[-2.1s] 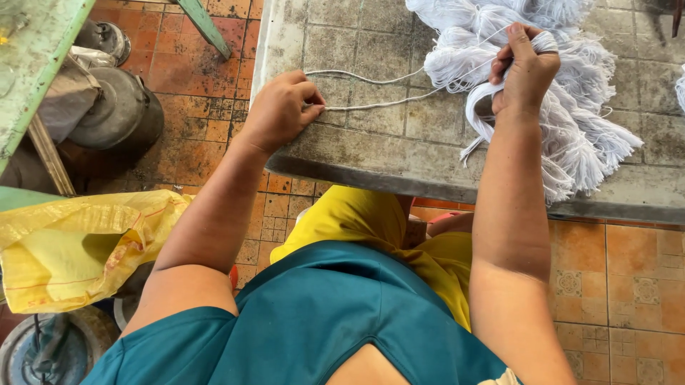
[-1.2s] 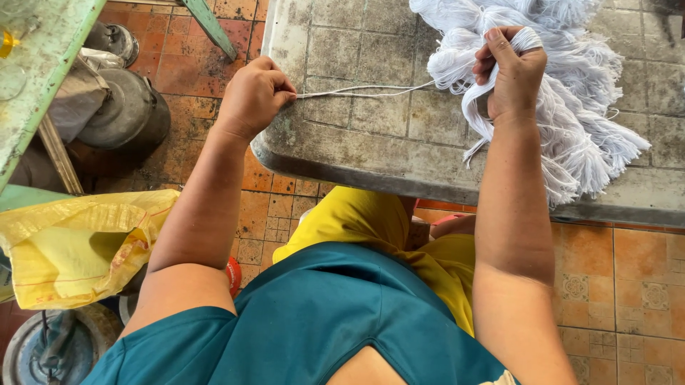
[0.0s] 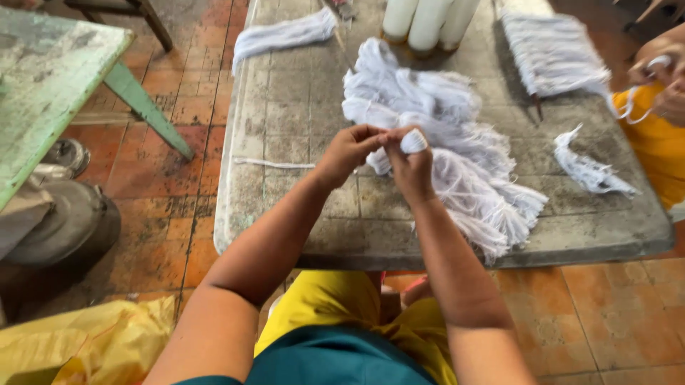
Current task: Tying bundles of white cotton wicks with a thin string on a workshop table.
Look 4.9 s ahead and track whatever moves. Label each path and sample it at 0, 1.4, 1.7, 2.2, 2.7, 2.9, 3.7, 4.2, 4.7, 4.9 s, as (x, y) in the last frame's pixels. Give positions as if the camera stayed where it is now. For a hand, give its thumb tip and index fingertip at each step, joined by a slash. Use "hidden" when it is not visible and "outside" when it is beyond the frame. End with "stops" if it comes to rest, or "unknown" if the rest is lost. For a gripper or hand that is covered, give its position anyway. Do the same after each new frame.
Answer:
bundle of white cotton wicks: (413, 144) (406, 139) (409, 137) (398, 155) (390, 156) (466, 155) (409, 137) (416, 135) (386, 145) (391, 144)
thin white string: (300, 165) (299, 166) (299, 166) (299, 167) (294, 165) (428, 127) hidden hidden hidden hidden
thin white string: hidden hidden hidden hidden hidden hidden hidden (237, 153) (272, 164) (273, 164)
left hand: (390, 137)/(389, 134) (377, 133)/(372, 134) (380, 134)/(376, 138) (374, 135)/(373, 136) (377, 140)/(376, 141) (366, 134)/(367, 135) (362, 125)/(361, 127) (214, 68)/(176, 42) (355, 138)/(352, 141) (362, 148)/(360, 147)
right hand: (382, 137)/(386, 140) (380, 136)/(383, 138) (380, 134)/(389, 133) (401, 128)/(398, 133) (357, 173)/(362, 171) (517, 118)/(507, 102) (384, 137)/(384, 130) (392, 130)/(389, 128) (355, 150)/(356, 150) (362, 143)/(362, 145)

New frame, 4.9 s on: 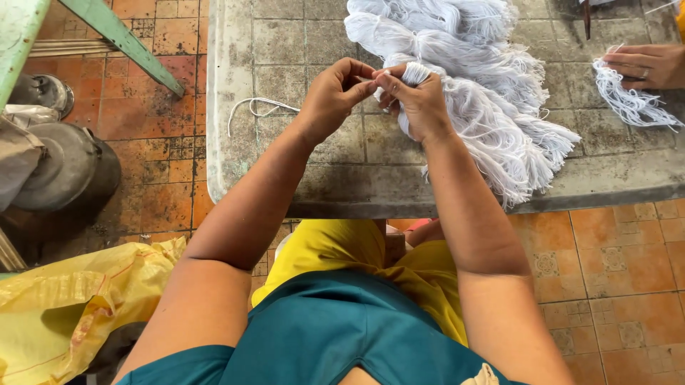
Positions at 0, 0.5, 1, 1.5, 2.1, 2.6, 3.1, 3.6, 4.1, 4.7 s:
bundle of white cotton wicks: (413, 77) (411, 77) (398, 116) (427, 110) (430, 110) (430, 112) (436, 103) (443, 71) (403, 110) (445, 62)
thin white string: (273, 105) (271, 105) (269, 108) (330, 103) (333, 113) (339, 113) (339, 64) (293, 95) (289, 93) (303, 92)
left hand: (378, 83)/(376, 81) (363, 70)/(361, 78) (363, 78)/(359, 79) (258, 111)/(257, 113) (281, 116)/(278, 121) (281, 135)/(273, 137) (188, 72)/(200, 83) (412, 61)/(414, 51) (411, 80)/(410, 75) (403, 62)/(397, 63)
right hand: (378, 76)/(378, 78) (376, 78)/(379, 81) (385, 87)/(377, 102) (469, 44)/(460, 43) (472, 41)/(462, 38) (469, 40)/(461, 39) (444, 41)/(449, 42) (405, 56)/(407, 59) (400, 65)/(383, 62) (411, 53)/(410, 58)

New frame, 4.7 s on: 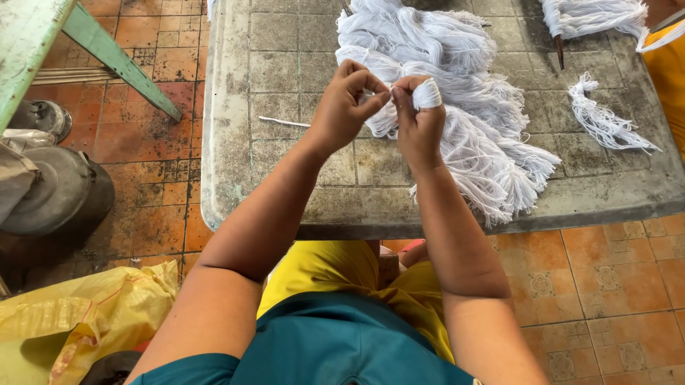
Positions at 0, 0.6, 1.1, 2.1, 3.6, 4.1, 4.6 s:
bundle of white cotton wicks: (426, 96) (408, 121) (420, 130) (406, 127) (406, 133) (417, 131) (419, 132)
thin white string: hidden hidden hidden (326, 86) (278, 136) (318, 121) (323, 128)
left hand: (387, 95)/(383, 97) (384, 91)/(381, 94) (390, 100)/(389, 104) (149, 15)/(170, 16) (365, 143)/(354, 155) (246, 131)/(238, 154) (290, 136)/(281, 136)
right hand: (395, 88)/(394, 93) (412, 83)/(410, 88) (418, 100)/(429, 91) (421, 80)/(404, 72) (405, 85)/(412, 90) (442, 76)/(447, 84) (454, 78)/(455, 82)

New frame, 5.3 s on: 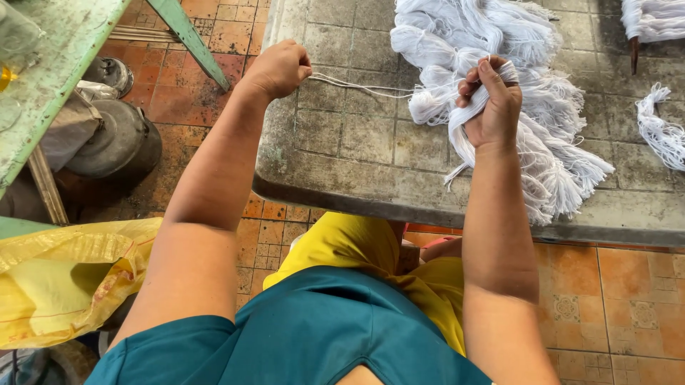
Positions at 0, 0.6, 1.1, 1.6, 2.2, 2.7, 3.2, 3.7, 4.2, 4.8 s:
bundle of white cotton wicks: (462, 115) (482, 110) (478, 89) (487, 79) (452, 110) (460, 98) (482, 81) (459, 105) (454, 99) (515, 135)
thin white string: (369, 89) (413, 70) (338, 102) (342, 98) (341, 98) (342, 98) (347, 99) (342, 103) (341, 102) hidden
left hand: (312, 67)/(308, 72) (317, 79)/(305, 38) (456, 49)/(468, 65) (448, 65)/(449, 81) (442, 70)/(438, 74) (441, 64)/(436, 68) (449, 77)/(444, 81) (441, 73)/(434, 75) (440, 81)/(440, 84) (434, 91)/(424, 90)
right hand: (481, 62)/(487, 64) (547, 62)/(549, 61) (434, 83)/(442, 81) (454, 71)/(459, 76) (458, 68)/(453, 71) (447, 75)/(449, 75) (454, 72)/(452, 78) (464, 70)/(464, 76) (413, 117)/(419, 113) (621, 90)/(608, 37)

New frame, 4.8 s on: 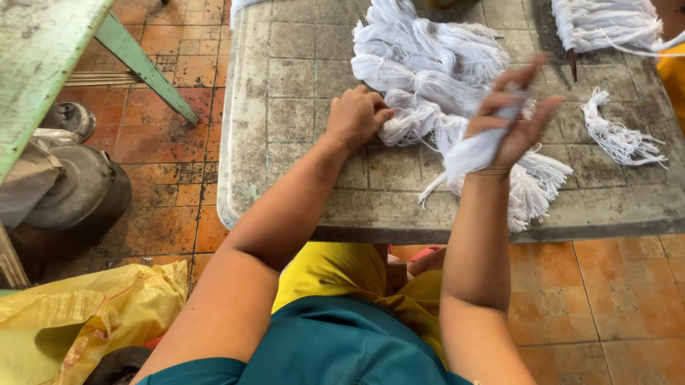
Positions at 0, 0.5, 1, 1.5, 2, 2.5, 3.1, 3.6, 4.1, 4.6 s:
bundle of white cotton wicks: (476, 150) (428, 125) (403, 122) (431, 142) (428, 141) (429, 142) (436, 133) (447, 105) (447, 100) (411, 137)
thin white string: hidden (334, 95) (280, 149) (332, 136) (341, 138) (343, 125) (343, 84) (313, 115) (306, 108) (314, 113)
left hand: (398, 113)/(388, 113) (145, 35)/(187, 43) (376, 94)/(381, 95) (249, 98)/(246, 85) (278, 148)/(275, 150) (288, 109)/(281, 114) (242, 87)/(230, 81) (435, 94)/(436, 88) (411, 97)/(407, 94) (416, 96)/(414, 103)
right hand: (563, 102)/(543, 57) (447, 84)/(435, 76) (386, 130)/(372, 103) (467, 81)/(462, 85) (470, 80)/(464, 84) (467, 81)/(460, 84) (457, 84)/(463, 86) (415, 97)/(424, 99) (416, 92)/(419, 95) (410, 101)/(403, 99)

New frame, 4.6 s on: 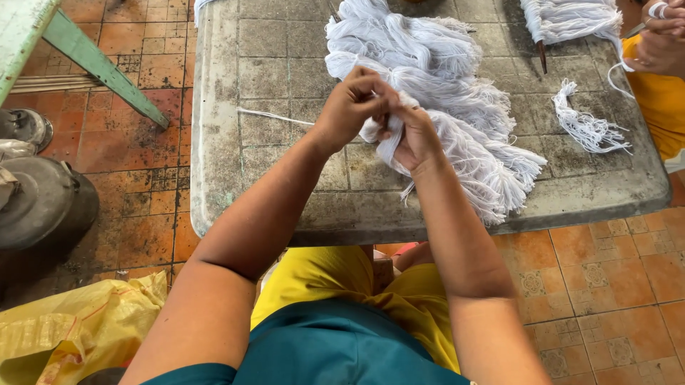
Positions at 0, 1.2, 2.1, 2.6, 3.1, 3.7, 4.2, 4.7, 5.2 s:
bundle of white cotton wicks: (391, 139) (409, 125) (617, 149) (414, 103) (416, 104) (410, 100) (397, 104) (393, 115) (391, 112)
thin white string: hidden hidden hidden hidden (358, 82) (136, 81) (264, 119) stops
left hand: (393, 97)/(392, 105) (400, 95)/(396, 89) (354, 106)/(353, 108) (359, 100)/(357, 101) (332, 55)/(336, 69) (256, 41)/(277, 49) (363, 95)/(361, 91) (362, 101)/(360, 100) (366, 102)/(366, 109)
right hand: (388, 103)/(380, 100) (433, 82)/(421, 93) outside/(671, 132) (396, 86)/(390, 80) (397, 90)/(395, 83) (381, 98)/(379, 96) (360, 104)/(364, 104) (368, 104)/(368, 96) (378, 91)/(373, 106)

